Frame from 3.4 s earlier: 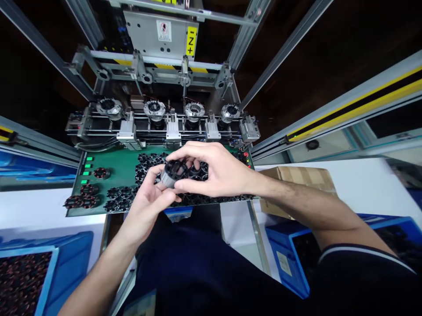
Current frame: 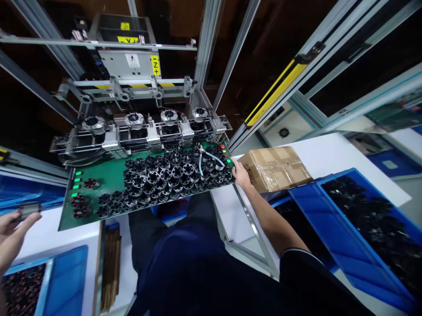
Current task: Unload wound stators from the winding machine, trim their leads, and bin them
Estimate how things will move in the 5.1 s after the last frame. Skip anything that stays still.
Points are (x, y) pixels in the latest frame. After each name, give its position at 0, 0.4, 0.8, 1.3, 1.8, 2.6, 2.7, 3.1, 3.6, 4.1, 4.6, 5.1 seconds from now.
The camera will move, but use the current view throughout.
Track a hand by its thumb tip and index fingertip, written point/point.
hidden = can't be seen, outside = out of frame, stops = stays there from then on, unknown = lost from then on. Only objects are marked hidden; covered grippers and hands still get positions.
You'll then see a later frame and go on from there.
blue-handled cutting pliers: (204, 157) (204, 157) (202, 155) (188, 199) (176, 206) (183, 209) (182, 199) (165, 238) (164, 240) (169, 221) (177, 216) (162, 222)
copper-wound stator: hidden hidden (124, 229) (145, 215) (146, 226) (139, 227) (135, 226) (134, 226) (137, 230) (121, 244) outside outside
right hand: (232, 169)/(228, 160) (225, 151)/(222, 149) (206, 153)/(206, 154) (183, 208)/(177, 200) (150, 231)/(159, 225) (169, 237)/(174, 235) (174, 222)/(173, 222) (162, 248)/(153, 242) (162, 249)/(151, 247) (171, 231)/(166, 229) (177, 226)/(180, 220) (162, 231)/(168, 223)

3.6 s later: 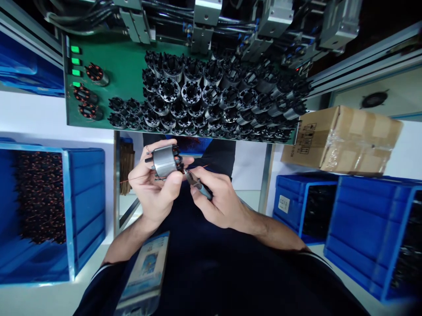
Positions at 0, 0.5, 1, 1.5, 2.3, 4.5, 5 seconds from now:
blue-handled cutting pliers: (197, 183) (193, 157) (208, 151) (192, 149) (196, 153) (238, 156) (197, 185)
copper-wound stator: (166, 162) (139, 164) (24, 239) (95, 231) hidden hidden hidden
left hand: (178, 175)/(182, 161) (144, 164)/(146, 167) (36, 236)/(35, 238) (91, 239)/(94, 240) (41, 170)/(41, 159) unknown
right hand: (192, 191)/(179, 185) (190, 167)/(183, 163) (195, 163)/(198, 158) (178, 162)/(184, 156) (185, 162)/(184, 157) (198, 204)/(206, 197) (187, 195)/(174, 185)

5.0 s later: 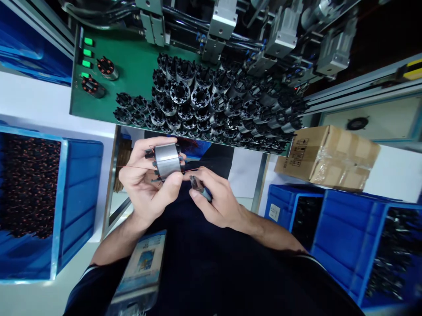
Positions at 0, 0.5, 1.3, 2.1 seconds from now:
blue-handled cutting pliers: (198, 186) (196, 185) (189, 159) (171, 157)
copper-wound stator: hidden (171, 166) (102, 179) hidden
right hand: (191, 193)/(179, 182) (185, 193)/(178, 186) (187, 169)/(180, 163) (167, 169)/(171, 162)

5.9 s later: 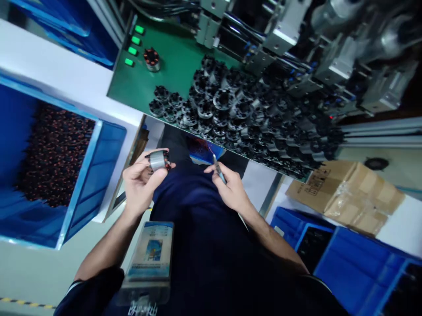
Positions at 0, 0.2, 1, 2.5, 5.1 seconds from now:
blue-handled cutting pliers: (218, 169) (224, 168) (210, 162) (256, 174) (230, 188)
copper-wound stator: (159, 160) (77, 173) (88, 201) hidden hidden
copper-wound stator: (152, 59) (152, 59) (152, 59) (204, 129) hidden
left hand: (165, 171)/(167, 164) (75, 186)/(74, 183) (90, 200)/(85, 203) (211, 144)/(200, 139) unknown
right hand: (213, 177)/(206, 173) (218, 175)/(216, 172) (205, 169)/(207, 165) (239, 171)/(228, 161) (222, 189)/(216, 189)

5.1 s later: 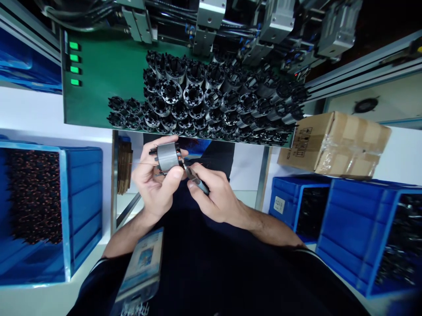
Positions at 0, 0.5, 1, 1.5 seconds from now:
blue-handled cutting pliers: (196, 180) (195, 163) (179, 163) (166, 176)
copper-wound stator: hidden (123, 174) (61, 217) (95, 222)
right hand: (188, 184)/(183, 185) (190, 169)/(187, 168) (175, 173)/(181, 168) (161, 184)/(167, 178)

